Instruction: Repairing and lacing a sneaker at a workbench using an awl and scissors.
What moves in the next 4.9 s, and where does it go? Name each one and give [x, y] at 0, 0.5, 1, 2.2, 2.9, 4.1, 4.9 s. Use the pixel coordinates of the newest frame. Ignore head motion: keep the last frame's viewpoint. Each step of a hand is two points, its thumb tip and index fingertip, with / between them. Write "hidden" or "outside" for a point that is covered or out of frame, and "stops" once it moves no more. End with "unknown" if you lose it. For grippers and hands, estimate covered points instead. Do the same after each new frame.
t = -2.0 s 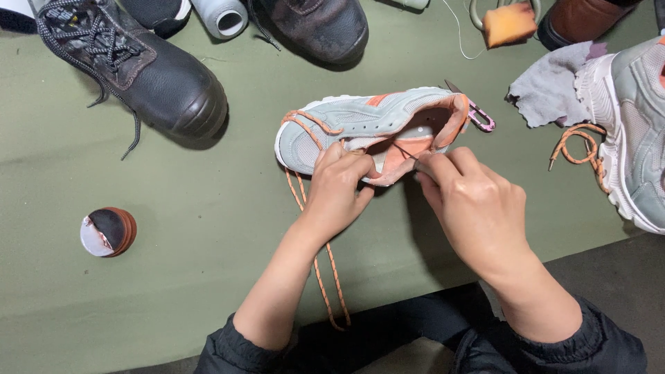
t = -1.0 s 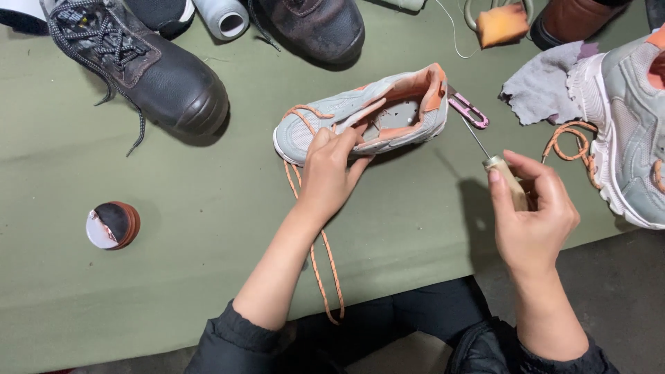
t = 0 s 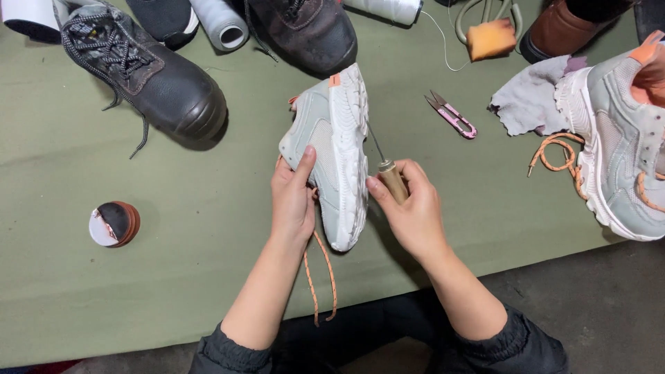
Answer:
wooden-handled awl: [390, 177] [376, 149] [386, 155] [386, 160] [384, 152] [389, 159] [354, 121]
left hand: [312, 143]/[309, 136] [334, 148]/[316, 130] stops
right hand: [370, 178]/[382, 176] [374, 150]/[373, 133] [389, 157]/[384, 152] [387, 162]/[383, 156] [389, 153]/[385, 150] [392, 162]/[388, 155] [352, 133]/[357, 129]

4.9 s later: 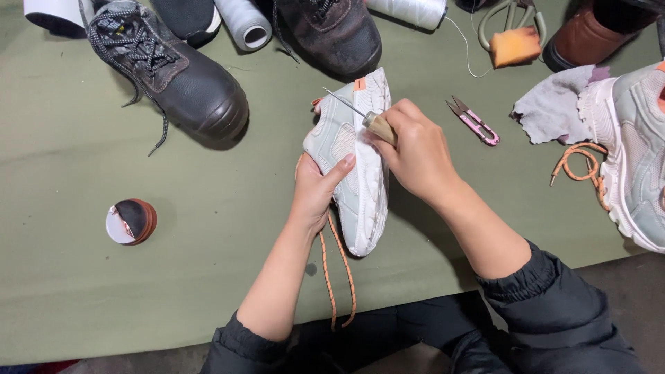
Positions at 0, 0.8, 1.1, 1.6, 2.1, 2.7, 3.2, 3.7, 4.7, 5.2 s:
grey and orange sneaker: [349, 159] [351, 157] [351, 156] [352, 156] [352, 155] [353, 154] [353, 153] [339, 123] [344, 138] [346, 131]
wooden-handled awl: [374, 124] [508, 161] [591, 299] [583, 220] [464, 156] [475, 168] stops
left hand: [359, 155]/[341, 134] [353, 156]/[342, 133] [352, 155]/[341, 132] [352, 156]/[343, 130] [357, 152]/[339, 129] [357, 152]/[337, 128] [359, 146]/[338, 122] [346, 144]/[353, 139] [374, 187]/[359, 169] [348, 163]/[329, 137]
right hand: [374, 136]/[380, 133] [483, 173]/[488, 181] [578, 312]/[569, 306] [555, 229]/[548, 209] [460, 169]/[462, 148] [484, 144]/[492, 132] [488, 137]/[490, 133] [488, 143]/[493, 144] [383, 186]/[387, 182] [385, 180]/[387, 178]

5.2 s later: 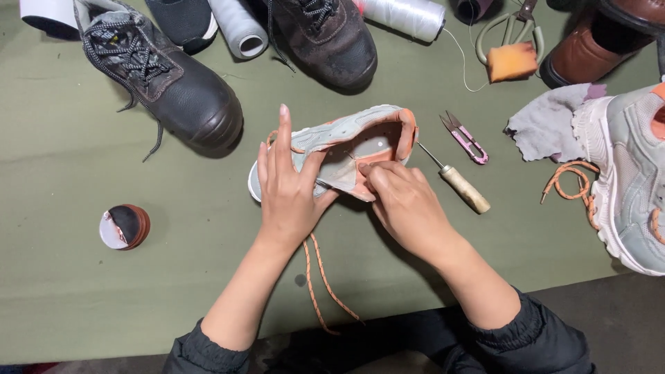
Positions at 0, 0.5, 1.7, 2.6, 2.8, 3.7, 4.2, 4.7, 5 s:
grey and orange sneaker: [338, 148] [337, 147] [358, 132] [369, 141] [366, 142] [375, 156] [381, 172] [378, 164] [377, 157]
wooden-handled awl: [458, 184] [458, 184] [458, 184] [458, 184] [458, 184] [458, 184] [458, 184] [463, 170] [465, 164]
pink thread snips: [464, 138] [464, 138] [464, 138] [464, 138] [467, 136] [482, 125] [501, 120] stops
left hand: [339, 179]/[320, 155] [340, 179]/[321, 150] [269, 193]/[264, 196] [369, 177]/[368, 150] [365, 187]/[327, 107] [319, 162]/[329, 143] [330, 178]/[347, 173] [324, 170]/[336, 163] [316, 167]/[328, 159]
right hand: [376, 196]/[377, 195] [377, 196]/[374, 193] [401, 137]/[394, 138] [398, 156]/[397, 143] [437, 149]/[436, 138] [497, 151]/[498, 137] [446, 203]/[428, 207] [475, 178]/[481, 172] [461, 174]/[470, 159]

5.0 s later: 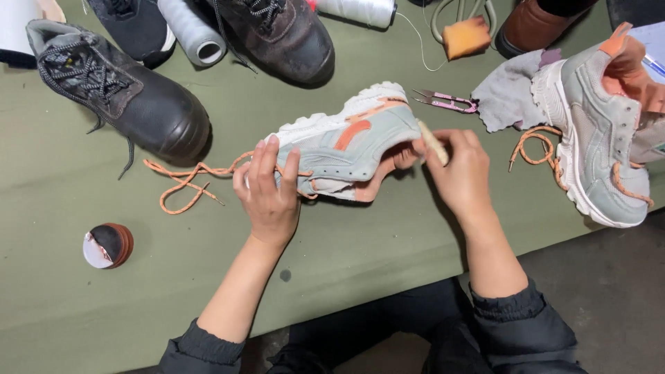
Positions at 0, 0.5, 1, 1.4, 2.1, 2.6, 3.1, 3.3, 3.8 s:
grey and orange sneaker: [341, 145] [336, 139] [346, 163] [372, 184] [372, 141] [340, 130] [366, 136] [356, 124] [329, 137]
wooden-handled awl: [432, 142] [452, 100] [472, 104] [472, 104] [472, 104] [472, 104] [472, 104] [472, 104] hidden
left hand: [284, 162]/[294, 153] [280, 160]/[292, 151] [292, 176]/[304, 177] [310, 201]/[315, 203] [326, 193]/[304, 166] [318, 170]/[307, 164] [339, 185]/[350, 203] [335, 173]/[316, 165] [484, 289]/[457, 278]
right hand: [432, 153]/[438, 137] [450, 116]/[469, 105] [459, 157]/[455, 174] [404, 187]/[386, 159] [390, 134]/[368, 141] [411, 151]/[413, 122] [377, 160]/[389, 135] [369, 163]/[369, 135] [424, 102]/[432, 82]

